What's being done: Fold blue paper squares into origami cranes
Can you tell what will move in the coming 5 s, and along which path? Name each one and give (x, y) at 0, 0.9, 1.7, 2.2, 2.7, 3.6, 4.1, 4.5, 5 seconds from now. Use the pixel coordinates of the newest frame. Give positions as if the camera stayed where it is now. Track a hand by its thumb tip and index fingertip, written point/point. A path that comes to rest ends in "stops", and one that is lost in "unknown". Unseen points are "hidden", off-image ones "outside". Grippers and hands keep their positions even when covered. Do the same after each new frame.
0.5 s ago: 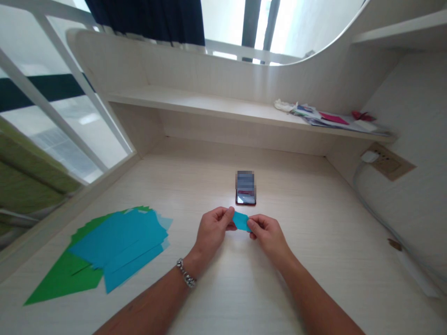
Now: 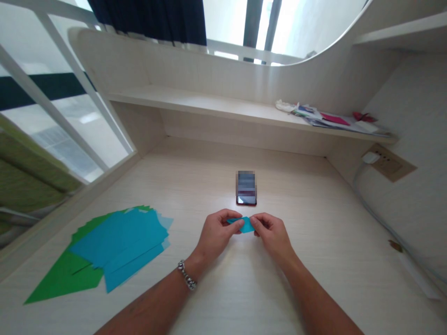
left hand: (245, 221)/(243, 218) (246, 222)/(245, 216) (247, 224)/(246, 220) (246, 227)/(247, 224) (247, 229)/(249, 227) (245, 229)/(248, 228) (248, 225)/(248, 223) stops
right hand: (251, 220)/(249, 223) (249, 223)/(247, 216) (251, 224)/(248, 222) (248, 228)/(248, 224) (249, 230)/(248, 226) (249, 225)/(248, 226) (248, 226)/(249, 225) (249, 226)/(252, 221) (251, 222)/(251, 219)

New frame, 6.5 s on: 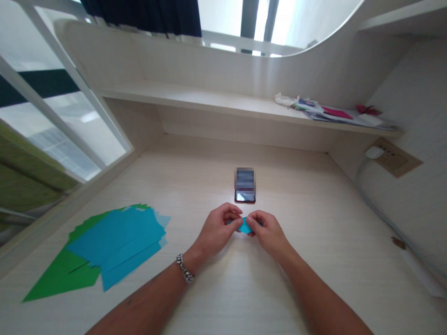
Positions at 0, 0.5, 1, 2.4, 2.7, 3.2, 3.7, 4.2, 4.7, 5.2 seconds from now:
left hand: (244, 221)/(242, 215) (242, 215)/(242, 211) (242, 220)/(240, 213) (244, 219)/(245, 217) (244, 223)/(246, 221) (242, 226)/(246, 224) (243, 223)/(244, 220) (245, 223)/(243, 220) (243, 222)/(240, 217) (248, 226)/(249, 228)
right hand: (245, 218)/(248, 225) (247, 220)/(248, 224) (248, 221)/(247, 225) (246, 220)/(246, 219) (246, 225)/(245, 222) (248, 223)/(245, 222) (248, 223)/(246, 220) (246, 224)/(250, 221) (250, 221)/(248, 211) (251, 220)/(253, 209)

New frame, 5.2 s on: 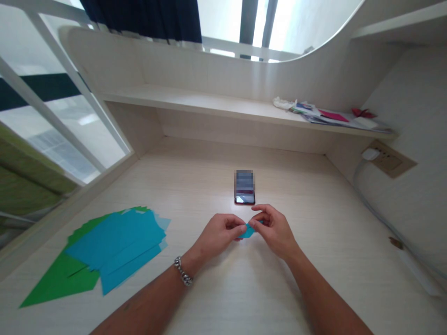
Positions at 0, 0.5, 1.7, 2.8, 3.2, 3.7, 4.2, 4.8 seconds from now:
folded blue origami paper: (249, 230) (249, 219) (246, 220) (247, 229) stops
left hand: (249, 228)/(249, 230) (250, 224)/(249, 227) (246, 222)/(246, 216) (246, 227)/(247, 225) (244, 225)/(246, 224) (244, 226)/(248, 225) (247, 224)/(248, 222) (246, 224)/(242, 220)
right hand: (251, 222)/(253, 211) (251, 216)/(250, 217) (250, 220)/(248, 218) (248, 226)/(248, 223) (248, 225)/(248, 221) (247, 224)/(247, 222) (248, 226)/(247, 224) (248, 224)/(250, 217)

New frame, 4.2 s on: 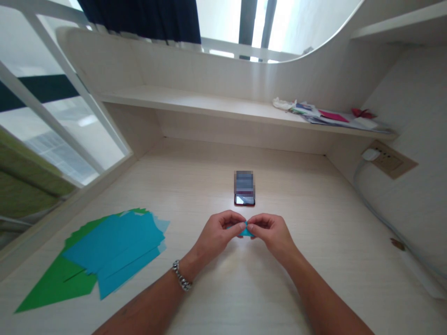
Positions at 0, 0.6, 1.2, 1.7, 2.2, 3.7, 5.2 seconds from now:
right hand: (247, 228)/(247, 225) (248, 225)/(250, 219) (247, 228)/(250, 220) (249, 223)/(250, 216) (247, 227)/(252, 222) (246, 229)/(242, 230) (248, 229)/(246, 227)

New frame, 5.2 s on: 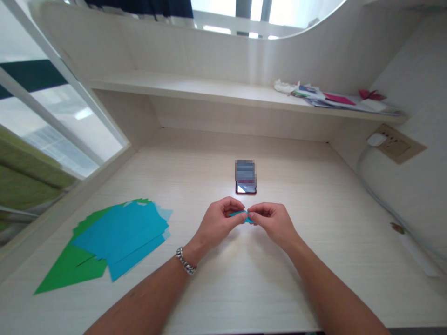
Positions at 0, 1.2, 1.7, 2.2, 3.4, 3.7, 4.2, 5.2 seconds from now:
folded blue origami paper: (246, 217) (244, 216) (245, 203) stops
left hand: (247, 215)/(245, 211) (242, 209)/(244, 201) (248, 208)/(245, 207) (246, 210)/(247, 206) (244, 207)/(244, 207) (244, 207)/(243, 207) (244, 207)/(243, 206) (244, 210)/(246, 208)
right hand: (249, 216)/(247, 214) (249, 215)/(248, 210) (252, 208)/(250, 203) (252, 208)/(250, 207) stops

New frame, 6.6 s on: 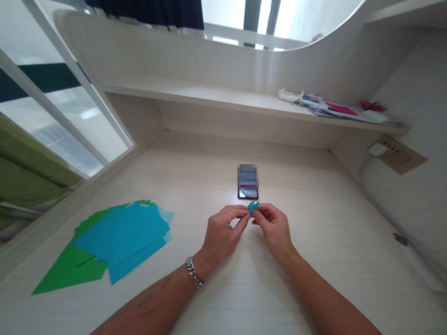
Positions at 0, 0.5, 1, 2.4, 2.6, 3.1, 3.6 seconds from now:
folded blue origami paper: (252, 207) (251, 211) (249, 216) (249, 222) (249, 222) (250, 220) (250, 219)
left hand: (248, 216)/(252, 214) (249, 215)/(251, 212) (249, 215)/(246, 206) (253, 217)/(254, 219) (253, 217)/(254, 220) (251, 219)/(253, 222) (247, 221)/(249, 222)
right hand: (253, 211)/(252, 209) (252, 213)/(252, 209) (251, 214)/(252, 211) (252, 214)/(252, 215) (253, 213)/(253, 212) (255, 217)/(256, 207) (259, 219)/(253, 220)

